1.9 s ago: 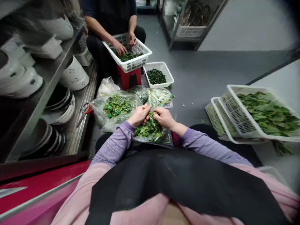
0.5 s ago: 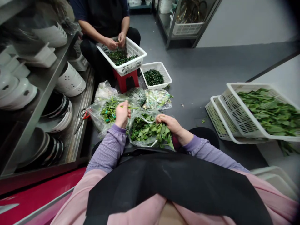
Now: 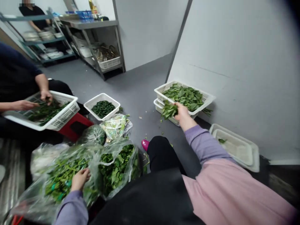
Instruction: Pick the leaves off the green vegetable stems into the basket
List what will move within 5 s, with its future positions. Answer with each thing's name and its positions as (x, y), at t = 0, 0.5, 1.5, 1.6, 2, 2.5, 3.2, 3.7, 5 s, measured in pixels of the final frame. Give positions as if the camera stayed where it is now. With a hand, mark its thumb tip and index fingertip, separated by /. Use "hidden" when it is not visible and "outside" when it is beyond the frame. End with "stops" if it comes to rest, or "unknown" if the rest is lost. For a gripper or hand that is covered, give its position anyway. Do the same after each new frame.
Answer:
large bunch of leafy green stems: hidden hidden (117, 188) (113, 191) (88, 220) outside outside outside (126, 177)
teal vegetable tie: hidden hidden hidden hidden hidden (69, 214) (91, 217) outside (89, 220)
right hand: (199, 105)/(200, 107) (201, 108)/(200, 109) (167, 158)/(166, 156) (164, 161)/(166, 160) (143, 164)/(139, 177) (140, 192)/(133, 178) (157, 195)/(151, 193) (162, 211)/(154, 210) (158, 163)/(156, 160)

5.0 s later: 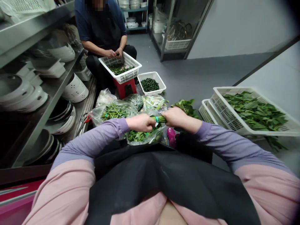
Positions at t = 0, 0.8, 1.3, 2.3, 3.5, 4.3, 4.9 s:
large bunch of leafy green stems: (177, 114) (178, 130) (174, 129) (166, 126) (140, 126) stops
left hand: (183, 129)/(184, 131) (144, 110)/(140, 111) (143, 112)/(140, 112) (145, 100)/(144, 103) (169, 112)/(172, 110) (172, 114)/(171, 115) (172, 116)/(175, 114)
right hand: (199, 120)/(198, 118) (200, 125)/(197, 122) (193, 125)/(191, 122) (189, 125)/(188, 123) (170, 121)/(171, 117) (174, 115)/(176, 119) (173, 117)/(174, 121)

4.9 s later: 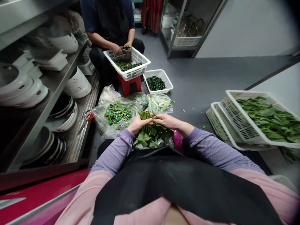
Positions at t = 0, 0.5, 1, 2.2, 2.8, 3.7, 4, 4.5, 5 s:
large bunch of leafy green stems: (149, 128) (149, 127) (147, 123) (120, 118) (140, 122) (144, 124) (144, 125) (117, 115) (145, 123)
handful of picked green leaves: hidden hidden (165, 123) (165, 113) (159, 124) (166, 129) (165, 130) (171, 111) (159, 122)
left hand: (185, 119)/(187, 116) (185, 120)/(183, 119) (181, 117)/(180, 117) (151, 106)/(148, 105) (174, 111)/(173, 110) (179, 113)/(178, 113) (179, 115)/(177, 115) (149, 106)/(145, 105) (177, 111)/(177, 110)
right hand: (185, 120)/(185, 125) (188, 125)/(186, 124) (203, 127)/(198, 124) (195, 109)/(195, 111) (182, 117)/(180, 117) (189, 121)/(187, 121) (188, 121)/(187, 121) (207, 98)/(208, 100) (180, 117)/(178, 114)

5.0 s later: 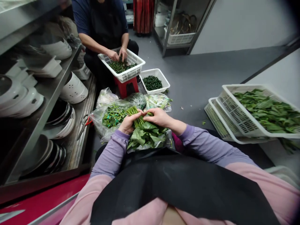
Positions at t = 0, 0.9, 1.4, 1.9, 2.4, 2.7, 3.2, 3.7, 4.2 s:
large bunch of leafy green stems: (142, 127) (141, 131) (140, 129) (118, 121) (140, 129) (140, 129) (140, 130) (141, 131) (144, 129)
handful of picked green leaves: (157, 124) (162, 133) (163, 132) (164, 120) (153, 127) (155, 127) (159, 124) (159, 133) (158, 129)
left hand: (174, 113)/(174, 112) (177, 115)/(175, 117) (174, 113)/(173, 115) (149, 108)/(146, 109) (174, 111)/(175, 114) (174, 115)/(176, 111) (175, 116)/(175, 114) (178, 116)/(178, 118) (182, 119)/(180, 120)
right hand: (177, 118)/(176, 116) (183, 124)/(182, 127) (186, 121)/(188, 123) (194, 110)/(194, 112) (175, 122)/(176, 118) (178, 118)/(177, 118) (187, 107)/(188, 108) (182, 123)/(181, 124) (187, 116)/(187, 118)

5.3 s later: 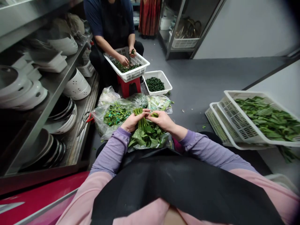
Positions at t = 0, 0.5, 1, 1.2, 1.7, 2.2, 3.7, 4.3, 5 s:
large bunch of leafy green stems: (143, 127) (143, 128) (148, 133) (146, 134) (145, 126) (144, 127) (143, 128) (141, 126) (122, 112)
handful of picked green leaves: (158, 126) (160, 128) (160, 128) (166, 129) (172, 130) (170, 129) (171, 135) (167, 134) (182, 116)
left hand: (179, 113)/(183, 110) (181, 116)/(180, 115) (185, 117)/(184, 115) (183, 114)/(180, 113) (182, 114)/(182, 112) (180, 114)/(178, 115) (184, 118)/(181, 119) (179, 114)/(176, 115) (155, 104)/(152, 103)
right hand: (180, 118)/(180, 118) (184, 120)/(184, 120) (184, 119)/(186, 118) (192, 117)/(193, 116) (197, 116)/(198, 117) (194, 121)/(194, 121) (193, 127)/(190, 132) (191, 126)/(192, 130) (220, 109)/(218, 112)

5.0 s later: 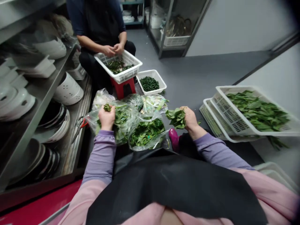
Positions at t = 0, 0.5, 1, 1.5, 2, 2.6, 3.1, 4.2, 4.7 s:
large bunch of leafy green stems: (114, 118) (141, 110) (169, 101) (150, 130) (142, 138) (140, 138) (139, 134) (135, 132) (135, 134)
handful of picked green leaves: (177, 117) (232, 99) hidden hidden hidden hidden hidden hidden hidden
right hand: (213, 107)/(212, 111) (297, 107)/(287, 108) (277, 92)/(269, 94) (188, 122)/(188, 123) (177, 124)/(181, 124) (182, 118)/(183, 118) (186, 116)/(190, 116) (191, 122)/(188, 120) (190, 123)/(191, 124)

